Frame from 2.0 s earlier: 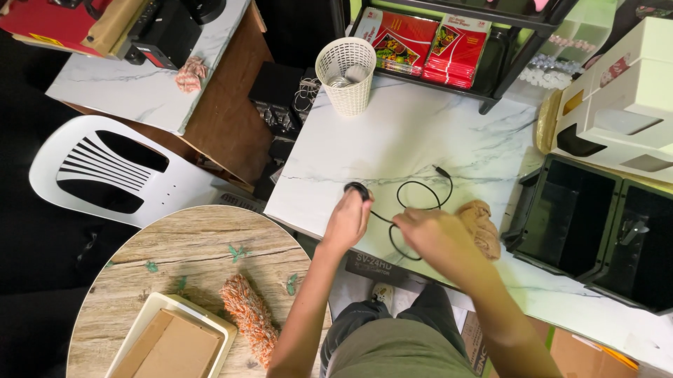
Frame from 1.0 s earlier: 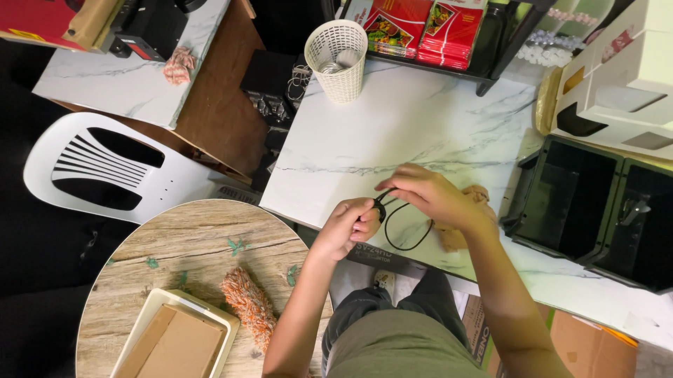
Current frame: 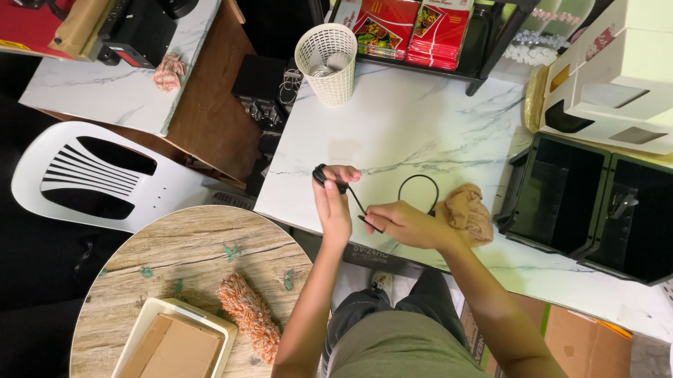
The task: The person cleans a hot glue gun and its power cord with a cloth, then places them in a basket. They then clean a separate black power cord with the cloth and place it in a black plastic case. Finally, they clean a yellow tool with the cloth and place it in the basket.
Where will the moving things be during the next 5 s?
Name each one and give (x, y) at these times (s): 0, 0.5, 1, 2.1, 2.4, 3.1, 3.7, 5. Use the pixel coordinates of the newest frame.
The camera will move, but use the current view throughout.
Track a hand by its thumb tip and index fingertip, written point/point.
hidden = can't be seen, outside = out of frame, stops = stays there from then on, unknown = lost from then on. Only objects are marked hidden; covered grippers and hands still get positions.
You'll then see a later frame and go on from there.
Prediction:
black power cord: (355, 197) (384, 204) (397, 203) (383, 203) (391, 200) (320, 172) (384, 194) (397, 209)
left hand: (326, 180)/(336, 180) (369, 191)/(373, 196) (389, 216)/(384, 229) (376, 202)/(384, 188) (388, 208)/(388, 223) (292, 162)/(309, 164) (381, 203)/(388, 214) (398, 221)/(400, 225)
right hand: (368, 220)/(373, 229) (404, 193)/(402, 207) (420, 146)/(418, 156) (386, 206)/(384, 199) (395, 185)/(394, 179) (375, 212)/(382, 209) (385, 187)/(388, 176) (404, 216)/(405, 204)

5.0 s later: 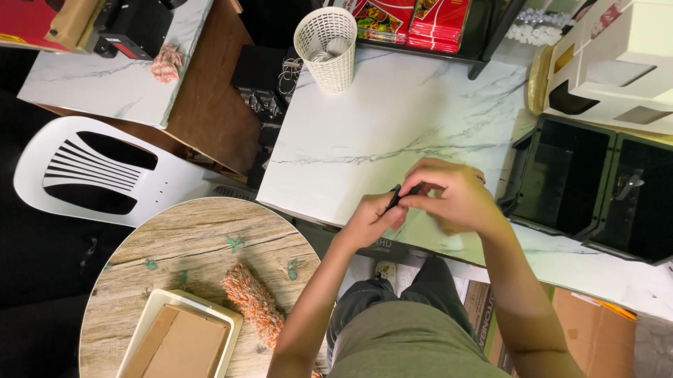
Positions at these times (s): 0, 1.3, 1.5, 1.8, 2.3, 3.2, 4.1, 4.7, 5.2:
black power cord: (397, 196) (516, 247) (524, 244) (540, 235) (569, 226) (603, 236) (617, 244) (632, 248) (656, 262)
left hand: (399, 209)/(401, 213) (524, 226)/(510, 239) (533, 218)/(527, 231) (540, 208)/(534, 223) (563, 198)/(557, 218) (590, 202)/(588, 221) (602, 214)/(599, 225) (598, 219)/(598, 232) (660, 244)/(634, 252)
right hand: (405, 204)/(406, 192) (592, 240)/(582, 236) (593, 235)/(598, 228) (583, 224)/(582, 219) (655, 244)/(664, 240) (629, 269)/(642, 257) (628, 251)/(648, 252) (652, 269)/outside outside

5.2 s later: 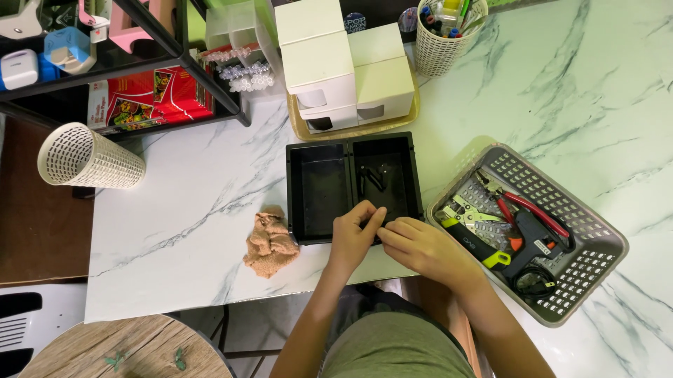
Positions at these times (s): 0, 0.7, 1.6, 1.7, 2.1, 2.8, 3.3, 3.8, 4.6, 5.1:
black power cord: (375, 229) (370, 222) (390, 236) (388, 238) (383, 245) (388, 254) (391, 245) (396, 222) (394, 219) (387, 218)
left hand: (383, 209)/(375, 222) (386, 207)/(377, 209) (378, 217)/(382, 218) (376, 217)/(380, 216) (382, 236)/(377, 222) (384, 235)/(376, 224) (387, 227)/(377, 218) (400, 220)/(396, 213) (390, 208)/(390, 204) (395, 205)/(386, 196)
right hand: (397, 251)/(392, 242) (392, 237)/(392, 233) (383, 234)/(391, 223) (384, 230)/(390, 221) (389, 229)/(389, 229) (398, 247)/(394, 240) (392, 229)/(395, 223) (401, 213)/(403, 210) (405, 205)/(405, 201) (404, 215)/(408, 206)

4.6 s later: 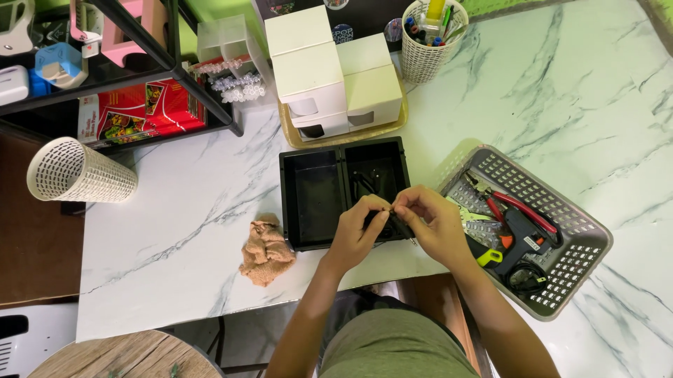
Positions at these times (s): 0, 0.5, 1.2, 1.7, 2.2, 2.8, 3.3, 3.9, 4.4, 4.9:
black power cord: (389, 224) (382, 224) (385, 233) (385, 224) (390, 223) (403, 234) (413, 233) (415, 242) (402, 237) (413, 252)
thin black twist tie: (392, 210) (392, 207) (385, 205) (381, 204) (375, 204) (386, 225) (396, 223) (396, 227) hidden hidden
left hand: (385, 213)/(384, 209) (390, 210)/(380, 202) (387, 221)/(390, 215) (377, 208)/(379, 207) (378, 212)/(377, 212) (384, 227)/(383, 226) (392, 230)/(394, 224) (392, 229)/(392, 225) (388, 226)/(386, 223) (394, 232)/(395, 227)
right hand: (400, 210)/(399, 205) (399, 220)/(402, 211) (390, 213)/(395, 205) (394, 215)/(386, 210) (400, 200)/(391, 188) (411, 214)/(398, 212) (427, 216)/(415, 211) (426, 219)/(410, 219) (418, 222)/(392, 216) (419, 223)/(402, 231)

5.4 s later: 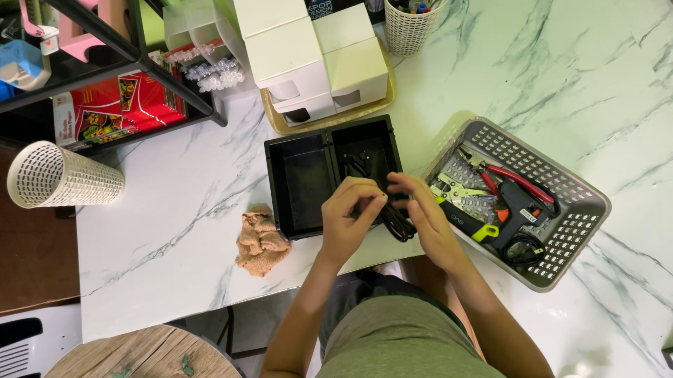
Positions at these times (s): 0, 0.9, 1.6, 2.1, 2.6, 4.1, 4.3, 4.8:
black power cord: (396, 219) (418, 234) (447, 247) (485, 265) (590, 237) (547, 216) stops
small black and metal tool: (364, 161) (364, 161) (364, 161) (364, 161) (364, 161) hidden hidden (265, 212)
left hand: (386, 200)/(382, 198) (396, 214)/(400, 209) (426, 228)/(427, 220) (469, 243)/(487, 239) (519, 242)/(529, 234) (317, 192)/(319, 186) (305, 196)/(309, 191) (239, 211)/(248, 198)
right hand: (409, 201)/(393, 177) (424, 213)/(408, 216) (444, 243)/(448, 228) (500, 249)/(485, 246) (600, 239)/(618, 237) (363, 162)/(361, 140) (363, 160)/(360, 146) (243, 227)/(244, 193)

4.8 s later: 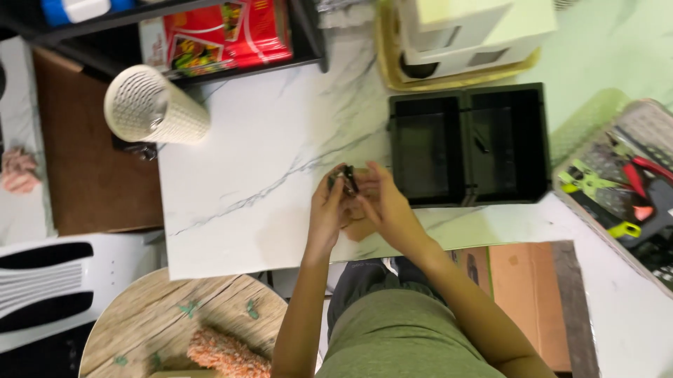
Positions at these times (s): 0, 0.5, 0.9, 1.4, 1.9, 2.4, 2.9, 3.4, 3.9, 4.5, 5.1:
tan cloth: (359, 215) (344, 188) (315, 211) (335, 204) (350, 219) (352, 206) (370, 235) (445, 230) (559, 230) (576, 222) (551, 202)
small black and metal tool: (345, 181) (308, 193) (311, 199) (322, 197) (333, 204) (341, 214) (343, 214) (414, 208) (592, 191) (631, 153) (649, 156)
left hand: (343, 180)/(350, 167) (297, 203)/(300, 189) (310, 207)/(310, 197) (330, 208)/(314, 190) (337, 227)/(330, 193) (354, 224)/(344, 200) (350, 222)/(348, 201) (411, 227)/(408, 202) (582, 201)/(603, 169) (605, 157)/(615, 154) (471, 132)/(477, 125)
right hand: (359, 200)/(368, 163) (347, 183)/(347, 173) (321, 216)/(312, 205) (338, 224)/(346, 180) (353, 214)/(354, 198) (364, 225)/(353, 211) (374, 232)/(364, 212) (462, 217)/(466, 197) (562, 238)/(564, 219) (582, 228)/(582, 207) (567, 195)/(557, 176)

